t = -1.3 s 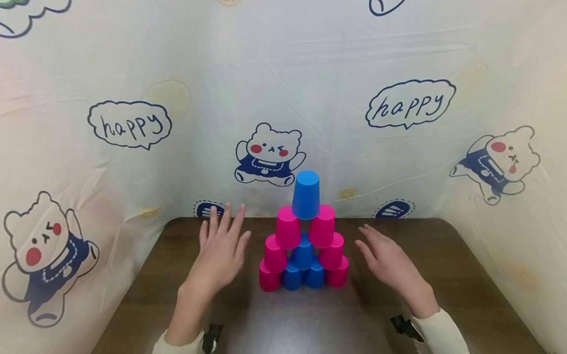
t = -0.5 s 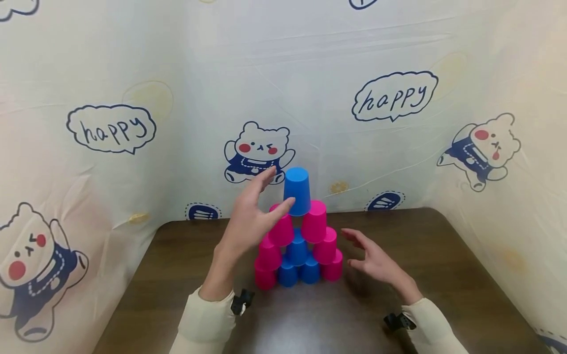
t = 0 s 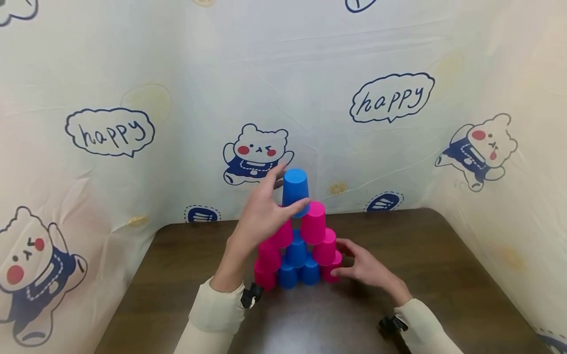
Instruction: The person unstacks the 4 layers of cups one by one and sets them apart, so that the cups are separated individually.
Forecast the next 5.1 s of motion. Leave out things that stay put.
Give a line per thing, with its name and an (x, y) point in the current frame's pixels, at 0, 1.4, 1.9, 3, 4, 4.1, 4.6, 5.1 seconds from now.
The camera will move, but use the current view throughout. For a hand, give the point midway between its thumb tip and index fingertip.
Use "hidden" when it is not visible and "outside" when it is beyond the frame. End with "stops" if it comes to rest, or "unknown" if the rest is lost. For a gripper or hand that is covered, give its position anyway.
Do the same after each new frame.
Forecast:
blue plastic cup: (296, 192) (278, 185) (237, 187) (193, 230) (186, 248) stops
left hand: (289, 181) (272, 182) (230, 182) (182, 228) (173, 245) stops

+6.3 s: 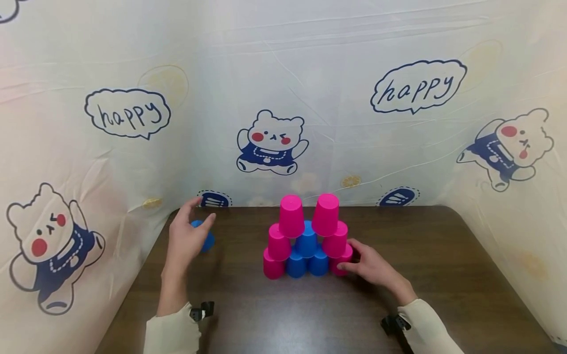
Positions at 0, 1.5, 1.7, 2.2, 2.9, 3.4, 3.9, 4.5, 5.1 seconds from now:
pink plastic cup: (291, 215) (291, 215) (291, 215) (291, 216) (282, 212) (242, 202) (238, 214) (236, 226) (234, 227)
left hand: (198, 206) (280, 200) (282, 202) (286, 207) (274, 202) (235, 192) (229, 206) (227, 217) (224, 220)

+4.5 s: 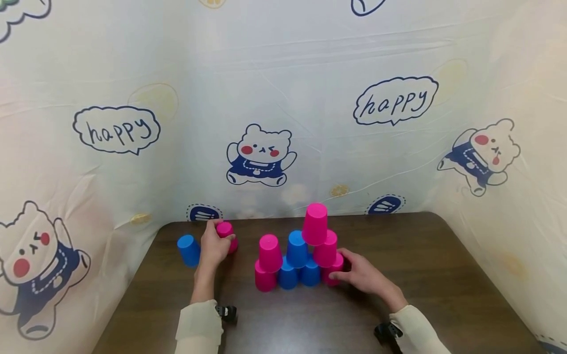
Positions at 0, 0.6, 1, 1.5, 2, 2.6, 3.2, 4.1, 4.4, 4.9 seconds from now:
left hand: (218, 229) (215, 232) (215, 232) (215, 216) (224, 202) (274, 206) (305, 214) (312, 217) stops

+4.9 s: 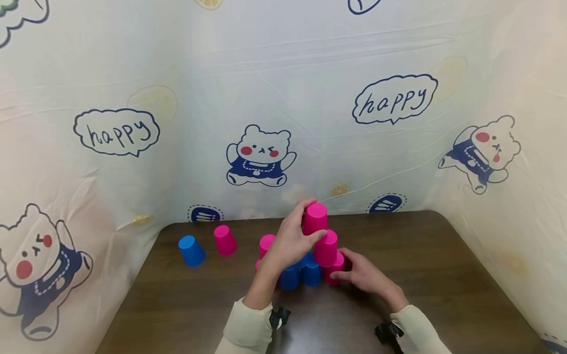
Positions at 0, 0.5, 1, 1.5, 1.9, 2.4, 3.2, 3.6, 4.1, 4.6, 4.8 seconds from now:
pink plastic cup: (315, 223) (310, 220) (299, 221) (277, 223) (257, 226) (233, 228) (205, 243) (195, 251) (188, 256) (183, 264) (183, 268)
left hand: (313, 217) (307, 214) (294, 214) (270, 216) (250, 219) (225, 220) (197, 237) (186, 243) (178, 249) (172, 260) (172, 264)

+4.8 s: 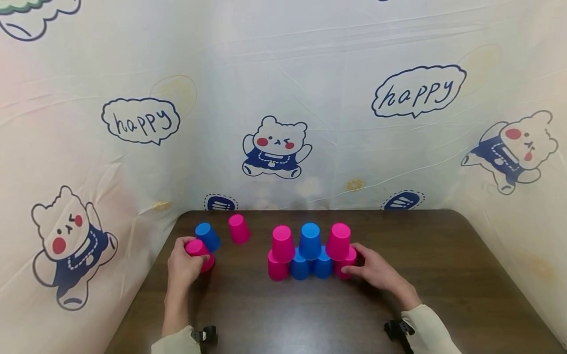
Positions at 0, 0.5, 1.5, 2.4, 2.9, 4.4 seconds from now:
left hand: (189, 250) (190, 252) (190, 250) (186, 241) (186, 233) (263, 236)

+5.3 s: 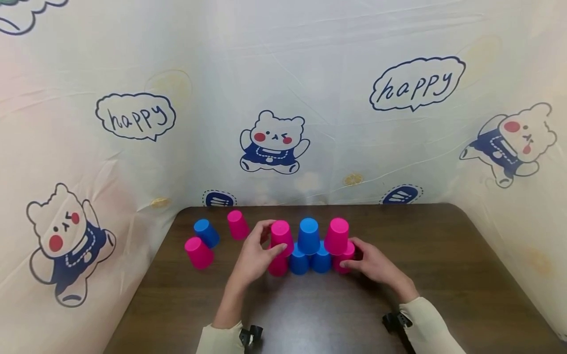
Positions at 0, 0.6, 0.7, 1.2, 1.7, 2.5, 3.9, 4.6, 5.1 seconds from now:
pink plastic cup: (282, 238) (276, 236) (273, 235) (252, 230) (235, 233) (229, 241) stops
left hand: (272, 234) (265, 232) (262, 231) (240, 227) (222, 230) (216, 238) (213, 235) (261, 218) (294, 222)

